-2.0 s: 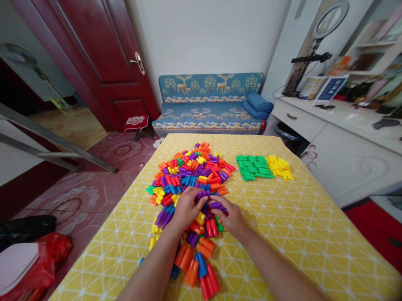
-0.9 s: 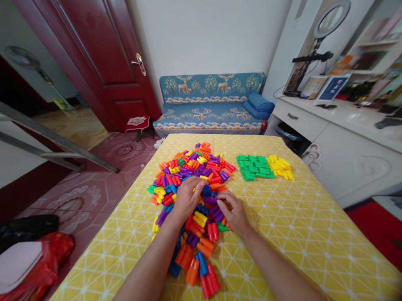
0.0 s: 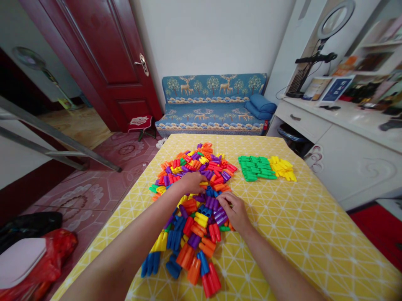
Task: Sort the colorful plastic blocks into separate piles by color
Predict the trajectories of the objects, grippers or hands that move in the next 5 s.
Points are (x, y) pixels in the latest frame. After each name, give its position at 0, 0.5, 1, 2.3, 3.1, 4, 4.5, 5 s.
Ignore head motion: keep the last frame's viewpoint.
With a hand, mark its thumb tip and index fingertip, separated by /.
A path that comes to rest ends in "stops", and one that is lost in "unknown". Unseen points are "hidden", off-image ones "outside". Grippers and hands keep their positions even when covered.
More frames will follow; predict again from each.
yellow plastic block: hidden hidden hidden (198, 194) (206, 181) (233, 190) (290, 185) (288, 182)
yellow plastic block: hidden hidden hidden hidden (191, 187) (199, 194) stops
left hand: (203, 191)/(207, 184) (204, 189)/(204, 184) (169, 210)/(189, 199) (196, 197)/(200, 190) (206, 186)/(197, 186) (212, 193)/(211, 194) (210, 191)/(209, 191) (209, 191)/(208, 190)
right hand: (220, 198)/(217, 202) (220, 198)/(217, 201) (220, 198)/(217, 201) (220, 197)/(217, 201) (219, 204)/(215, 202) (232, 194)/(239, 183) (287, 185)/(299, 180) unknown

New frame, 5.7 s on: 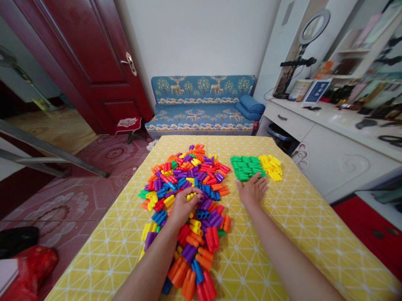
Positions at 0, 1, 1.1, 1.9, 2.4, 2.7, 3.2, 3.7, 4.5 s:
pile of green blocks: (247, 167) (244, 159) stops
pile of yellow blocks: (271, 166) (271, 166) (271, 166) (271, 166) (271, 166) (271, 164) (268, 157) stops
left hand: (203, 195)/(202, 194) (203, 195)/(202, 195) (203, 194)/(202, 195) (203, 195)/(203, 195) (204, 194)/(202, 194) (204, 194)/(202, 194) (203, 194)/(202, 195) (197, 187)/(200, 187) (199, 205)/(205, 186)
right hand: (239, 180)/(260, 174) (236, 169)/(255, 165) (236, 168)/(255, 163) (249, 184)/(271, 178) (268, 177)/(288, 173) (264, 173)/(286, 167) (265, 165)/(281, 159) (259, 173)/(281, 168) (215, 203)/(212, 184)

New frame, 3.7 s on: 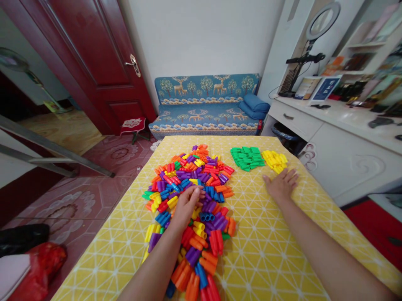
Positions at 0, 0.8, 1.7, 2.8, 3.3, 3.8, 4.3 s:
red plastic block: hidden hidden hidden hidden (215, 200) (230, 193) (219, 202)
left hand: (200, 189)/(204, 189) (203, 207)/(208, 188) (185, 187)/(186, 177) (217, 200)/(212, 200) (214, 206)/(206, 181) (203, 202)/(209, 202) (170, 189)/(159, 182)
right hand: (264, 175)/(287, 169) (219, 205)/(215, 186) (217, 199)/(214, 195) (213, 208)/(214, 193) (217, 200)/(220, 198) (231, 192)/(228, 195) (225, 193)/(217, 196)

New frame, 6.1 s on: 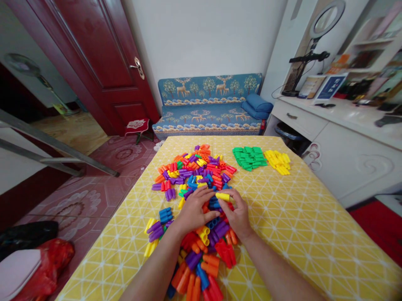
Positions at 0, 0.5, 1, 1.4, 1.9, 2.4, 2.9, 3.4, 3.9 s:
yellow plastic block: (223, 196) (288, 188) (293, 179) (285, 171) (284, 173) (283, 171) (291, 176) (284, 169) (283, 171)
right hand: (221, 200)/(220, 195) (286, 188)/(286, 182) (285, 178)/(295, 175) (286, 174)/(287, 169) (290, 179)/(287, 173) (293, 179)/(296, 173) (289, 177)/(292, 173) (280, 168)/(284, 167) (245, 178)/(245, 173)

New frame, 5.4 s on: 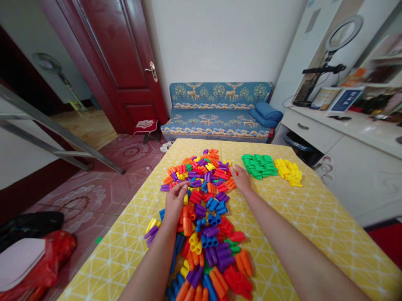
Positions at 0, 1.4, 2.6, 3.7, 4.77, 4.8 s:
left hand: (189, 185)/(190, 183) (189, 185)/(191, 185) (191, 187)/(193, 186) (207, 175)/(210, 173) (212, 169)/(217, 169) (211, 171)/(216, 171)
right hand: (230, 167)/(231, 164) (245, 194)/(238, 194) (231, 202)/(226, 198) stops

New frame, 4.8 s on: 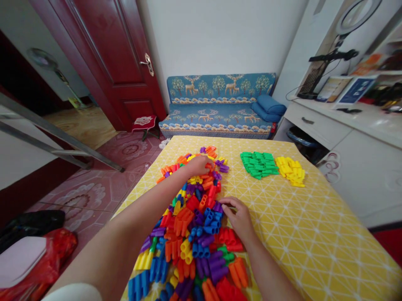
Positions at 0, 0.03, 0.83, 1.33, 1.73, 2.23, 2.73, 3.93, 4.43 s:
purple plastic block: hidden hidden hidden (197, 191) (219, 208) hidden hidden hidden hidden
orange plastic block: hidden hidden hidden hidden hidden (209, 203) (258, 188) (255, 182) (255, 183)
left hand: (207, 169)/(213, 168) (207, 171)/(212, 171) (168, 178)/(175, 166) (198, 194)/(201, 181) (219, 212)/(219, 197) (211, 206)/(214, 190) (212, 209)/(214, 189) (211, 211)/(216, 196) (211, 211)/(215, 197)
right hand: (224, 205)/(220, 203) (224, 205)/(220, 203) (224, 205)/(220, 203) (223, 205)/(221, 200) (218, 215)/(217, 202) (213, 218)/(216, 201) (259, 187)/(260, 185) (257, 184)/(260, 177) (264, 181)/(263, 177)

